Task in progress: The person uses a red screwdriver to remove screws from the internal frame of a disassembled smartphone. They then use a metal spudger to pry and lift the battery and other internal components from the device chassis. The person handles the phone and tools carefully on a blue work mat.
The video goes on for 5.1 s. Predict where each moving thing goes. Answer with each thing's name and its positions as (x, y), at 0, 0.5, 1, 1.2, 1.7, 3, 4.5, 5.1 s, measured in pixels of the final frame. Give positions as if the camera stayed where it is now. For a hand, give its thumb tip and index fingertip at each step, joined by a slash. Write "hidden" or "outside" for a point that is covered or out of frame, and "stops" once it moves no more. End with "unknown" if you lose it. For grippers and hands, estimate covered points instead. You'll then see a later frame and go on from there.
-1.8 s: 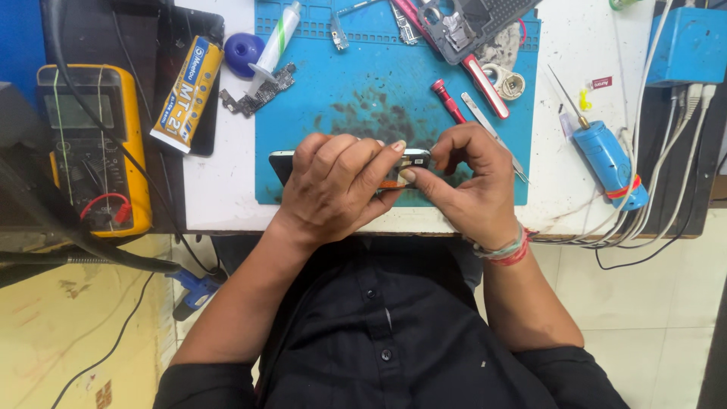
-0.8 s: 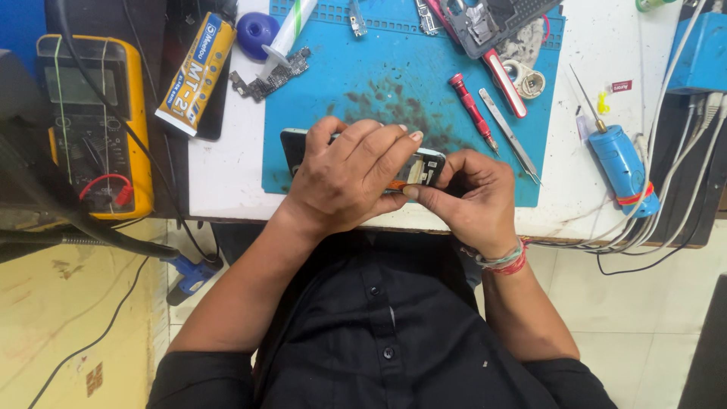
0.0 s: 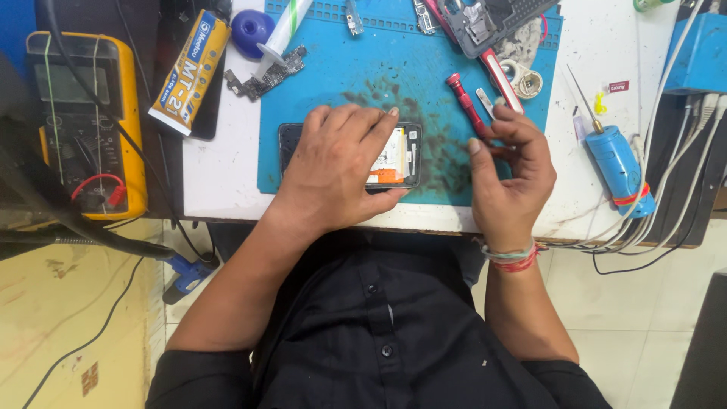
red precision screwdriver: (469, 109) (469, 109) (470, 113) (486, 105) (464, 182) (465, 184) (490, 160) (456, 154)
left hand: (400, 195)/(390, 114) (400, 201)/(411, 178) (313, 95)/(314, 53) (293, 97)/(293, 42) (407, 198)/(394, 167) (407, 195)/(396, 168) (408, 196)/(413, 171) (407, 194)/(404, 172)
right hand: (479, 143)/(497, 134) (416, 211)/(426, 204) (466, 135)/(484, 115) (480, 126)/(490, 116) (434, 178)/(438, 168) (433, 177)/(433, 170) (462, 159)/(481, 139) (432, 169)/(492, 137)

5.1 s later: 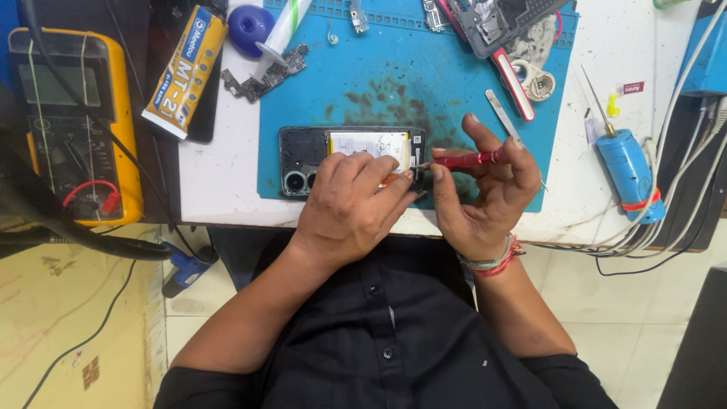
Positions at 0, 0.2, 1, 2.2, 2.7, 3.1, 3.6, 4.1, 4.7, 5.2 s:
red precision screwdriver: (463, 160) (439, 170) (426, 170) (434, 161) (432, 159) (430, 155) (468, 94) (475, 86) stops
left hand: (410, 197)/(407, 174) (409, 198)/(406, 174) (410, 196)/(406, 173) (408, 199)/(402, 179) (408, 198)/(404, 177) (407, 199)/(403, 177) (407, 201)/(401, 165) (401, 190)/(391, 131) (406, 192)/(389, 155) (405, 190)/(383, 143)
right hand: (436, 171)/(503, 143) (427, 178)/(468, 164) (437, 172)/(441, 161) (450, 158)/(448, 144) (450, 158)/(455, 142) (449, 157)/(462, 131) (469, 106)/(480, 74) (413, 171)/(441, 151) (414, 180)/(442, 177) (411, 179)/(438, 175)

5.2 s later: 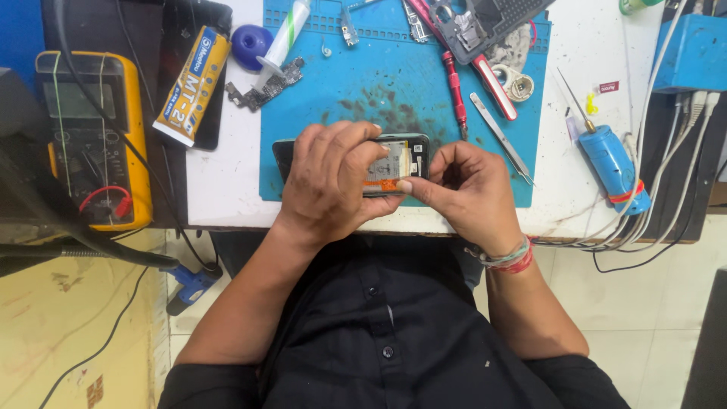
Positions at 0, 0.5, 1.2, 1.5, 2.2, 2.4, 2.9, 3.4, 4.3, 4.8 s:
opened smartphone with exposed battery: (352, 167) (353, 149) (353, 113) (351, 109) (348, 107) (348, 100) (392, 135) (387, 163) (382, 154) (375, 144)
left hand: (401, 193)/(377, 147) (413, 172)/(371, 134) (407, 122)/(356, 116) (404, 120)/(354, 118) (370, 112)/(346, 110) (372, 106)/(348, 99) (408, 168)/(373, 94) (374, 175)/(398, 164) (383, 168)/(415, 160) (401, 154)/(426, 148)
right hand: (407, 183)/(432, 178) (412, 161)/(437, 157) (409, 104)/(424, 111) (401, 104)/(421, 118) (370, 126)/(391, 132) (371, 120)/(392, 134) (424, 145)/(456, 138) (434, 174)/(475, 168) (444, 177)/(465, 177) (445, 168)/(468, 165)

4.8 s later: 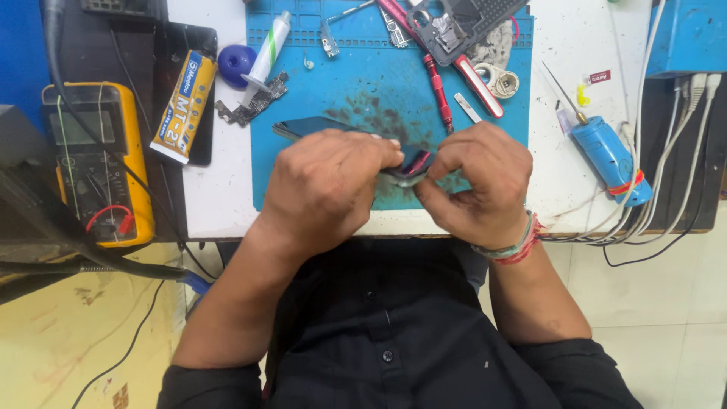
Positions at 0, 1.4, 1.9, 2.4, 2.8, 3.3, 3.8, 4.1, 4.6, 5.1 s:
opened smartphone with exposed battery: (354, 151) (332, 167) stops
red precision screwdriver: (438, 93) (503, 106) (453, 134) (462, 144) (444, 147) (438, 178) (448, 175) (449, 174) (449, 175) (459, 155)
left hand: (372, 161)/(394, 153) (365, 111)/(336, 126) (385, 201)/(372, 124) (397, 202)/(380, 144) (397, 197)/(382, 160) stops
right hand: (423, 171)/(441, 168) (486, 109)/(501, 94) (434, 152)/(498, 113) (444, 156)/(508, 122) (428, 158)/(486, 115) (414, 170)/(413, 154) (416, 169)/(413, 158) (416, 171)/(413, 162) (417, 172)/(413, 164) (440, 163)/(482, 126)

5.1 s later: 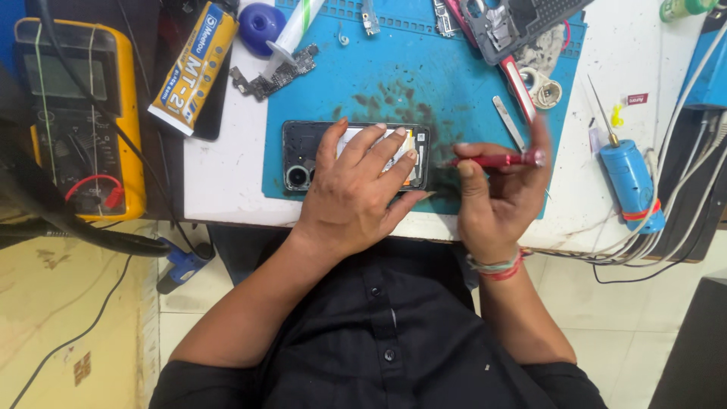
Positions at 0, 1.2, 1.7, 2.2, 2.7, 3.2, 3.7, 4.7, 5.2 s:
red precision screwdriver: (494, 161) (453, 174) (462, 171) (439, 163) (442, 162) (427, 177) (452, 163) (442, 161) (452, 152)
right hand: (468, 165)/(523, 133) (446, 177)/(474, 171) (447, 174)/(486, 164) (446, 170)/(449, 161) (443, 165)/(450, 158) (415, 186)/(418, 187) (450, 171)/(458, 158) (458, 164)/(456, 155) (466, 156)/(491, 131)

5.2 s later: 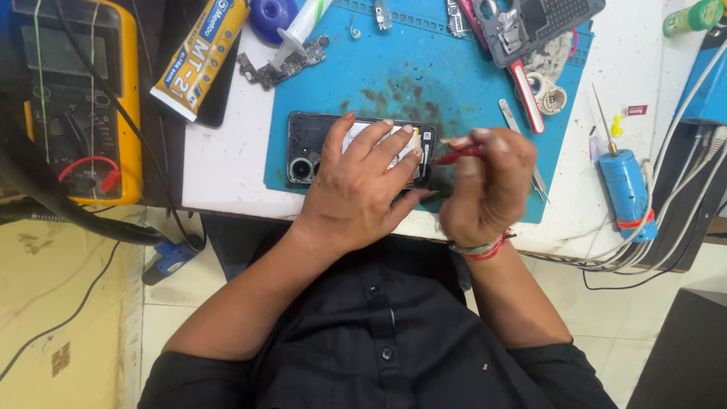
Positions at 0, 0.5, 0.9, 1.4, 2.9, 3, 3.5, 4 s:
opened smartphone with exposed battery: (361, 152) (361, 152) (366, 137) (392, 152) (386, 150) (384, 150) (377, 136) (379, 136)
red precision screwdriver: (461, 155) (477, 101) (499, 96) stops
left hand: (420, 196)/(417, 155) (415, 200)/(416, 120) (439, 158)/(441, 97) (422, 156)/(443, 135) (420, 154)/(448, 134) (421, 153)/(449, 135) (417, 143)/(439, 122) (421, 137)/(442, 121)
right hand: (477, 159)/(505, 135) (484, 105)/(491, 76) (430, 157)/(464, 143) (435, 152)/(480, 142) (444, 162)/(475, 160) (443, 163)/(476, 161) (420, 153)/(458, 144) (428, 154)/(444, 151)

